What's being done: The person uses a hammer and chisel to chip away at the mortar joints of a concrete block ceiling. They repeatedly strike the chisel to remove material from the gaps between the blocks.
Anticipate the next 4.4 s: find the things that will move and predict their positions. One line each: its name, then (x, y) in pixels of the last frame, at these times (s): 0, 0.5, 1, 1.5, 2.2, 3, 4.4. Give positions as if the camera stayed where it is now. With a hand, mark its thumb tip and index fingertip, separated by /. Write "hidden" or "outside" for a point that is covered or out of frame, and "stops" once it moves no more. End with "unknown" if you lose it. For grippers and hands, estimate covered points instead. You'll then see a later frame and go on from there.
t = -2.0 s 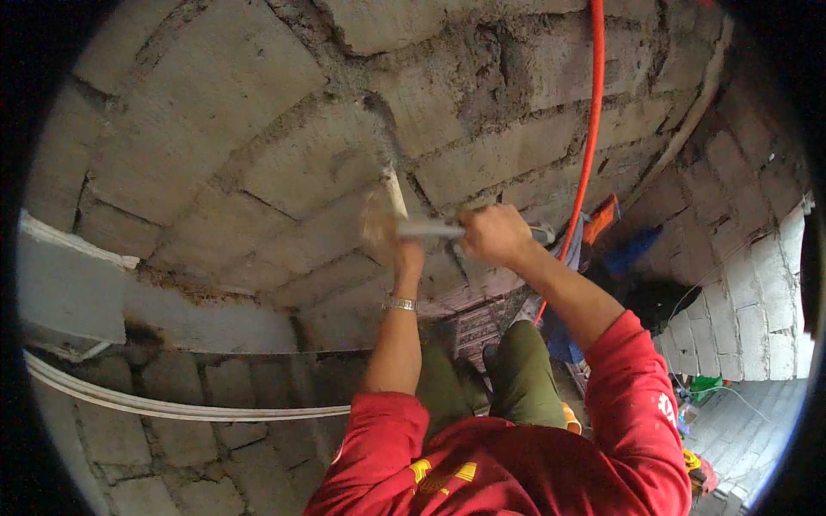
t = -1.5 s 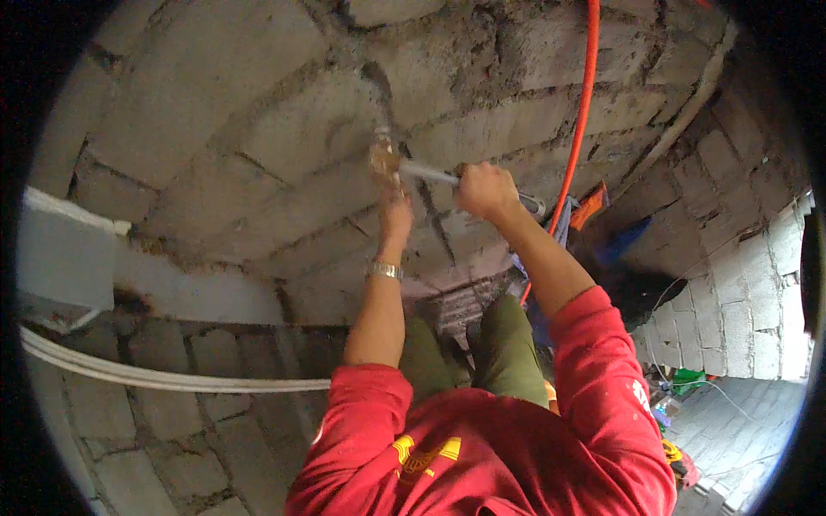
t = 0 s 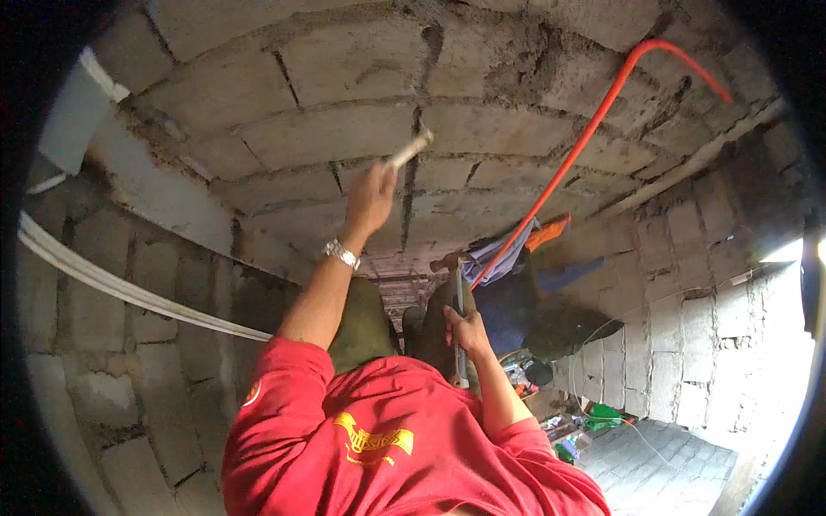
claw hammer: (458, 303) (462, 268) (492, 209) (447, 140) (486, 172) (465, 136) (479, 128)
cream-colored stick chisel: (404, 155) (395, 108) (394, 106) (397, 102) (399, 98) (404, 90) (412, 87)
left hand: (393, 172)/(387, 175) (388, 122)/(377, 126) (386, 123)/(374, 130) (388, 117)/(381, 128) (390, 119)/(381, 120) (404, 109)/(398, 117) (407, 108)/(401, 120)
right hand: (447, 307)/(450, 316) (451, 291)/(456, 294) (451, 184)/(456, 191) (433, 146)/(440, 146) (455, 183)/(459, 203) (450, 140)/(460, 162) (445, 128)/(452, 154)

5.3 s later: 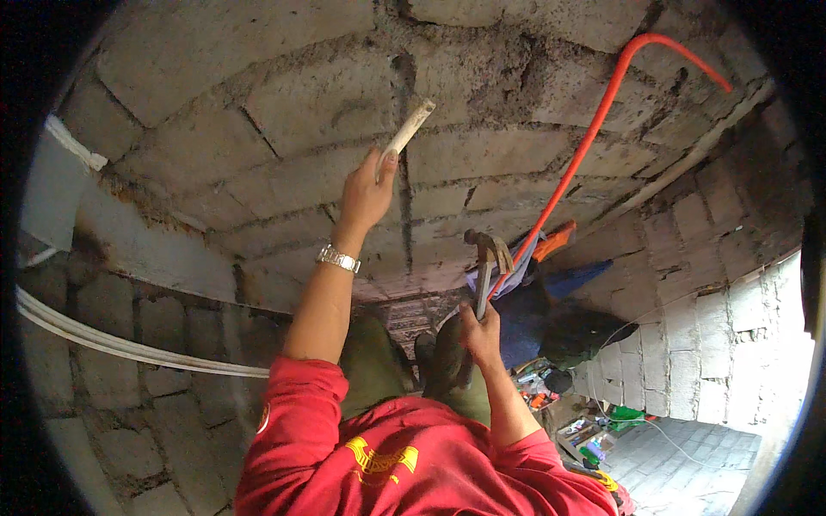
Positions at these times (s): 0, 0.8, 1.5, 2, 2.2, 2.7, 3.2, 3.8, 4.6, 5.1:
claw hammer: (483, 290) (416, 200) (425, 210) (429, 181) (447, 224) (436, 185) (472, 221) (488, 234) (482, 218) (449, 181)
cream-colored stick chisel: (405, 133) (395, 135) (392, 145) (397, 138) (396, 141) (390, 141) (405, 150) (400, 149) (400, 143) (394, 149)
left hand: (395, 154)/(382, 155) (394, 172)/(392, 166) (391, 168)/(385, 170) (394, 160)/(386, 166) (393, 159)/(386, 168) (392, 158)/(388, 168) (400, 172)/(389, 179) (395, 171)/(382, 178) (394, 162)/(385, 174) (393, 163)/(380, 174)
right hand: (464, 304)/(467, 311) (425, 219)/(433, 216) (421, 221)/(426, 215) (427, 201)/(432, 198) (419, 207)/(424, 200) (418, 191)/(422, 190) (446, 239)/(446, 254) (455, 239)/(458, 261) (435, 193)/(442, 189) (434, 191)/(439, 209)

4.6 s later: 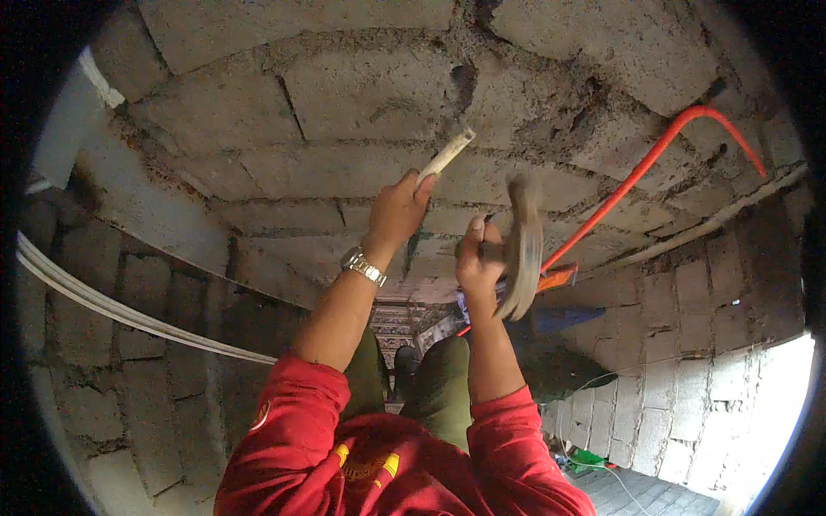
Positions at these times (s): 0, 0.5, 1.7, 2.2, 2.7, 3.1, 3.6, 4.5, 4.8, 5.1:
claw hammer: (506, 252) (480, 206) (501, 269) (490, 245) (474, 208) (502, 222) (514, 272) (479, 197) (511, 234) (510, 266)
cream-colored stick chisel: (443, 157) (435, 161) (444, 168) (437, 171) (433, 170) (451, 176) (445, 163) stops
left hand: (433, 175)/(419, 183) (432, 176)/(414, 183) (435, 189)/(417, 200) (429, 189)/(418, 199) (431, 189)/(415, 202) (446, 196)/(426, 206) (439, 183)/(424, 192) (445, 183)/(431, 194) (446, 184)/(431, 192) (441, 179)/(425, 189)
right hand: (467, 217)/(473, 213) (464, 213)/(463, 231) (470, 281)/(467, 297) (456, 230)/(462, 246) (455, 218)/(456, 238) (472, 239)/(470, 260) (479, 273)/(477, 294) (460, 212)/(460, 228) (480, 244)/(479, 267) (478, 279)/(481, 294)

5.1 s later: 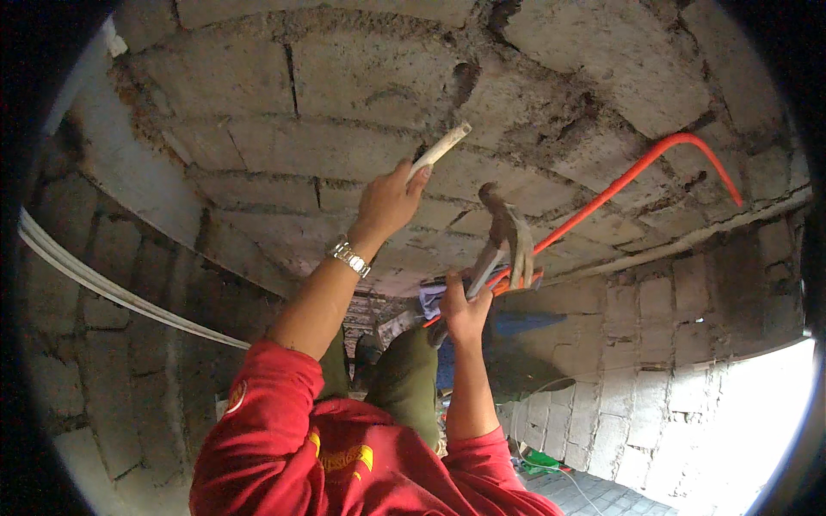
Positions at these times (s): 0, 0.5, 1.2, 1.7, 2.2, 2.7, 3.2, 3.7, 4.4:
claw hammer: (485, 263) (479, 218) (482, 234) (480, 253) (518, 156) (464, 164) (486, 236) (477, 148) (475, 279)
cream-colored stick chisel: (436, 152) (427, 150) (445, 148) (425, 136) (416, 122) (420, 146) (417, 111) (411, 114) (422, 133)
left hand: (428, 173)/(409, 180) (418, 172)/(402, 180) (438, 171)/(422, 185) (414, 160)/(409, 177) (401, 139)/(391, 159) (403, 152)/(387, 167) (402, 125)/(386, 148) (400, 132)/(384, 155) (409, 158)/(390, 166)
right hand: (453, 273)/(455, 289) (448, 207)/(440, 231) (454, 240)/(451, 260) (467, 266)/(463, 279) (492, 184)/(484, 187) (460, 165)/(465, 179) (481, 243)/(471, 259) (466, 153)/(477, 173) (459, 284)/(445, 299)

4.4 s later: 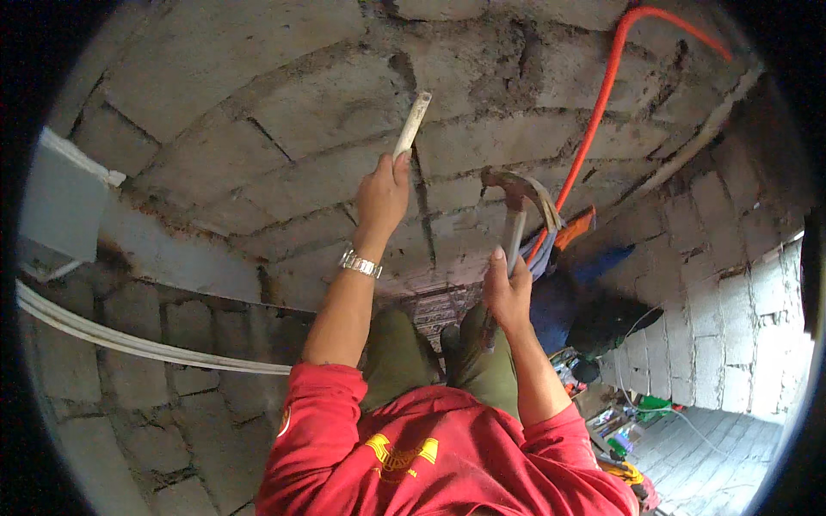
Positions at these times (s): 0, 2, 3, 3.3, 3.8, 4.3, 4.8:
claw hammer: (511, 241) (479, 178) (489, 160) (488, 147) (458, 153) (472, 198) (488, 325)
cream-colored stick chisel: (409, 130) (435, 153) (414, 133) (406, 137) (414, 131) (418, 159) (392, 305)
left hand: (407, 157)/(397, 170) (436, 168)/(440, 184) (416, 159)/(411, 171) (410, 160)/(407, 171) (418, 149)/(415, 159) (416, 169)/(428, 194) (392, 322)/(389, 325)
right hand: (497, 251)/(491, 269) (459, 194)/(476, 208) (460, 163)/(460, 180) (451, 156)/(456, 179) (443, 165)/(462, 175) (456, 207)/(469, 224) (476, 324)/(479, 323)

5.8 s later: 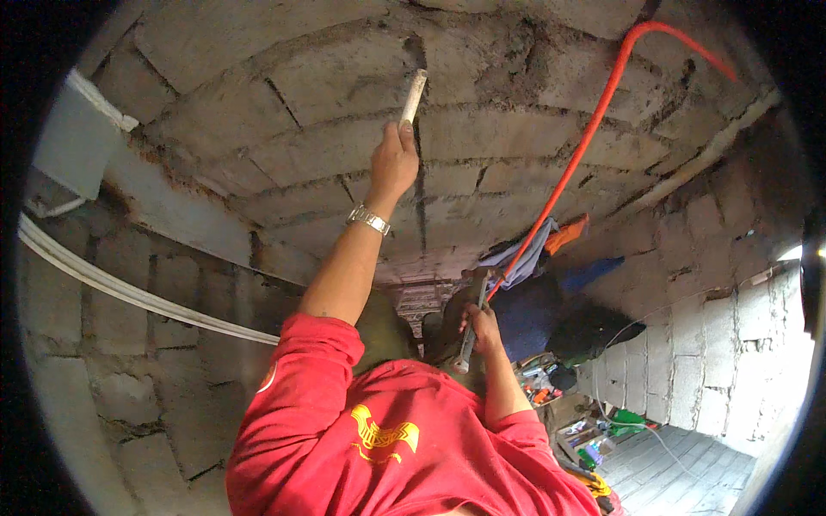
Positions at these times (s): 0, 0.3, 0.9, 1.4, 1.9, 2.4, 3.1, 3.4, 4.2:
claw hammer: (474, 317) (473, 315) (474, 315) (477, 297) (455, 157) (451, 158) (510, 270) (526, 239) (450, 121)
cream-colored stick chisel: (410, 106) (406, 92) (418, 110) (403, 117) (406, 117) (396, 118) (415, 126) (426, 108) (421, 111)
left hand: (409, 126)/(402, 134) (409, 108)/(408, 125) (409, 142)/(399, 142) (392, 135)/(379, 137) (399, 138)/(387, 142) (390, 137)/(386, 148) (409, 145)/(402, 157) (419, 127)/(420, 143) (416, 124)/(429, 137)
right hand: (467, 306)/(468, 306) (465, 305)/(467, 306) (466, 307)/(467, 306) (464, 299)/(467, 300) (448, 169)/(452, 182) (434, 172)/(441, 168) (490, 290)/(492, 303) (501, 257)/(502, 274) (446, 141)/(459, 139)

